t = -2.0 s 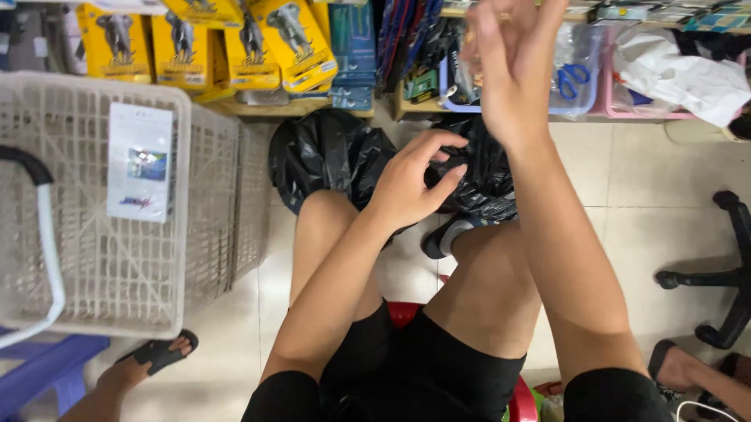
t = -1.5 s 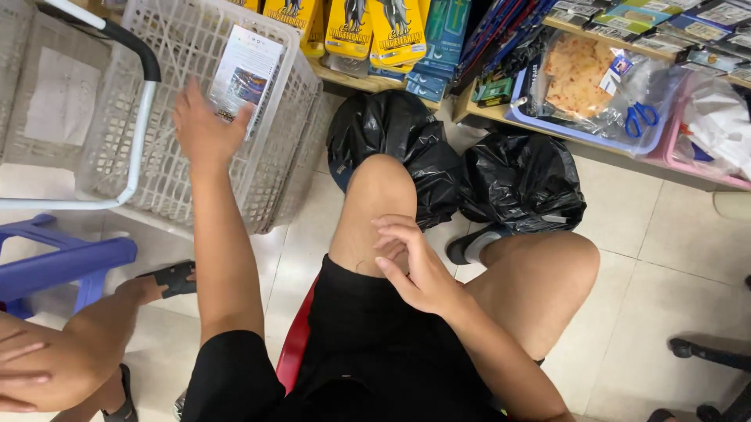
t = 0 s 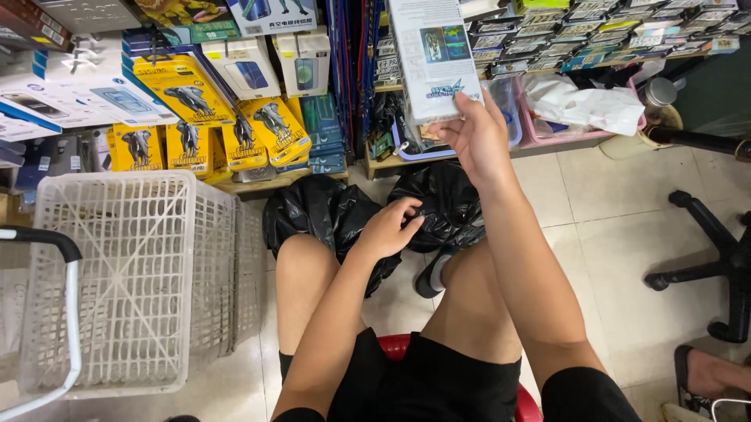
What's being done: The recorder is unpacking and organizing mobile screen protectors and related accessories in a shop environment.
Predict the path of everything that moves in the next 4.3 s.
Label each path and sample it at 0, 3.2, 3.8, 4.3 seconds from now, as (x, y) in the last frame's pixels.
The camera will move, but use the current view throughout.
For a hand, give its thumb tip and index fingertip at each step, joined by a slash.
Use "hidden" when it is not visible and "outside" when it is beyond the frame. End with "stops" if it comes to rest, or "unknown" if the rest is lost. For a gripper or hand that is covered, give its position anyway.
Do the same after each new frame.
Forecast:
silver and black Super Glass box: hidden hidden (357, 187) (214, 204)
left hand: (423, 219)/(420, 202) (420, 225)/(415, 208) (344, 210)/(360, 194) (188, 218)/(220, 204)

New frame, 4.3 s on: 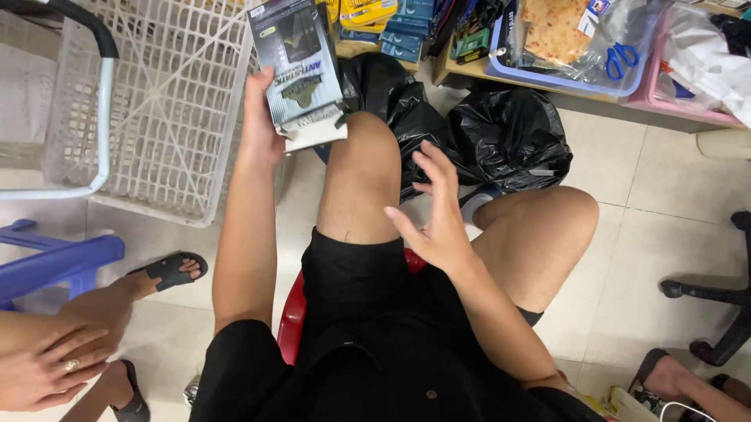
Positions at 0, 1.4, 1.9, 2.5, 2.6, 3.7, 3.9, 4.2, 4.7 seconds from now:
silver and black Super Glass box: (296, 64) (479, 103) (461, 132) (457, 178) (477, 156) (227, 63) (149, 97) (58, 136) (47, 106)
left hand: (265, 71)/(300, 67) (190, 101)/(201, 111) (433, 199)/(463, 212) (428, 245)/(439, 248) (427, 231)/(415, 200) (182, 70)/(211, 95) (92, 68)/(116, 83) (15, 134)/(38, 149) (146, 110)/(84, 91)
right hand: (389, 211)/(419, 153) (490, 172)/(496, 132) (496, 209)/(492, 172) (506, 241)/(487, 200) (490, 243)/(497, 195) (366, 251)/(369, 198) (379, 248)/(383, 199) (363, 245)/(365, 197) (375, 226)/(383, 180)

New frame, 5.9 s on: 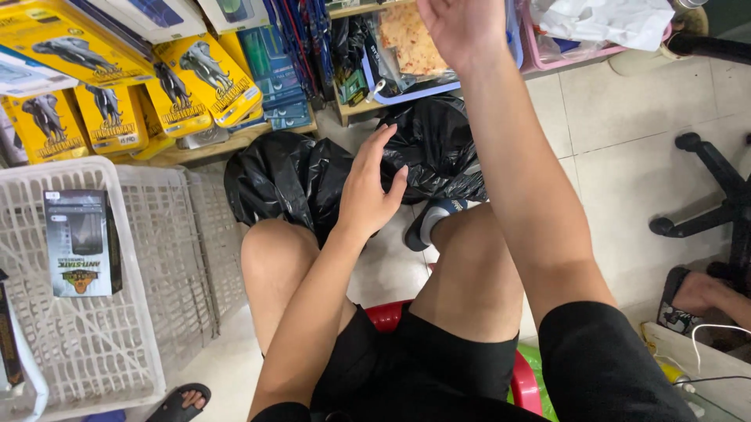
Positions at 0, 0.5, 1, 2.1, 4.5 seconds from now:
bunch of neon yellow protector packs: hidden hidden hidden (104, 329) (57, 348)
left hand: (404, 169)/(393, 124) (413, 161)/(399, 115) (411, 158)/(401, 122) (66, 402)/(76, 358) (424, 186)/(422, 155)

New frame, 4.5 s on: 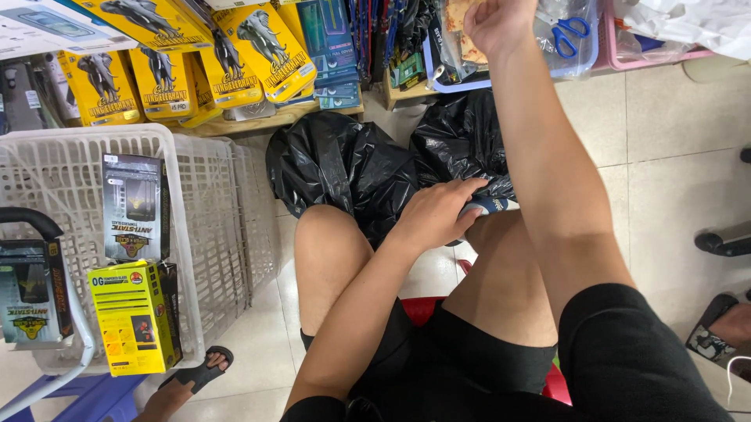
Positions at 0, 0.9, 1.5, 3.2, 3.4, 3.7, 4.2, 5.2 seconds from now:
stack of anti-static boxes with yellow sides: hidden (596, 146) (386, 291) (23, 191) (20, 189) (16, 209) stops
left hand: (478, 211)/(482, 180) (458, 194)/(460, 165) (328, 332)/(328, 252) (70, 234)/outside (66, 231)/outside (319, 232)/(296, 187) (362, 224)/(362, 193) (352, 400)/(357, 375)
right hand: outside (642, 217)/(599, 170) (445, 327)/(442, 247) (109, 142)/(107, 100) (259, 77)/(253, 76) unknown

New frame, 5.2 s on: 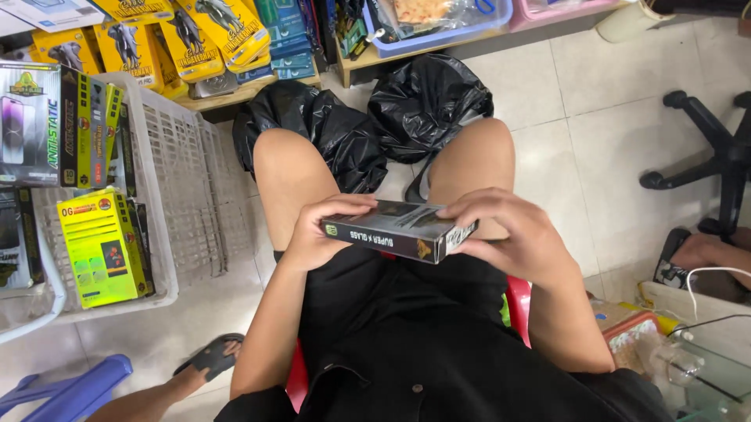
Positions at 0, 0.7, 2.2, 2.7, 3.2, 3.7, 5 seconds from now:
anti-static box with handwritten label: (399, 229) (503, 382) outside outside (406, 401) (366, 377) (364, 349)
stack of white protector sleeves: hidden hidden outside (566, 387) (539, 393) (522, 373) (524, 396)
left hand: (367, 239)/(368, 211) (460, 363)/(471, 309) outside outside/(369, 364) (317, 392)/(372, 342) (343, 337)/(343, 299) (321, 353)/(300, 331)
right hand: (452, 251)/(461, 219) (548, 385)/(565, 409) (571, 338)/(516, 315) (568, 332)/(546, 297) (541, 334)/(532, 307) (523, 322)/(530, 301) (571, 285)/(557, 283)

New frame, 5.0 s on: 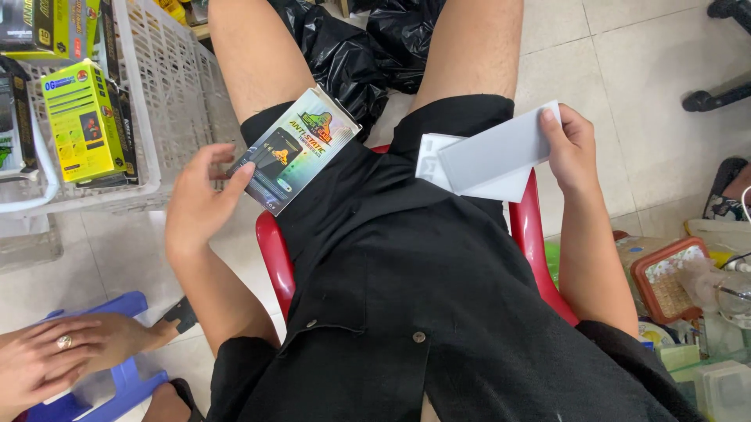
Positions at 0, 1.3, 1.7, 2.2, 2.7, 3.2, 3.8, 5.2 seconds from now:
anti-static box with handwritten label: (292, 150) (287, 180) stops
single white protector sleeve: (499, 149) (450, 197) (435, 205) (432, 207) (393, 128) (424, 169) (307, 85) (319, 91)
black glass screen protector: hidden hidden hidden hidden (583, 151) (458, 187) (365, 108) (381, 107)
left hand: (250, 167)/(229, 145) (441, 234)/(475, 203) (436, 249)/(470, 189) (426, 248)/(466, 173) (393, 138)/(442, 102) (409, 197)/(493, 164) (298, 103)/(399, 69) (315, 111)/(412, 109)
right hand: (547, 109)/(534, 120) (475, 161)/(505, 147) (480, 186)/(499, 176) (486, 196)/(492, 184) outside/(747, 116) (506, 110)/(502, 104) (371, 264)/(342, 220) (413, 282)/(349, 213)

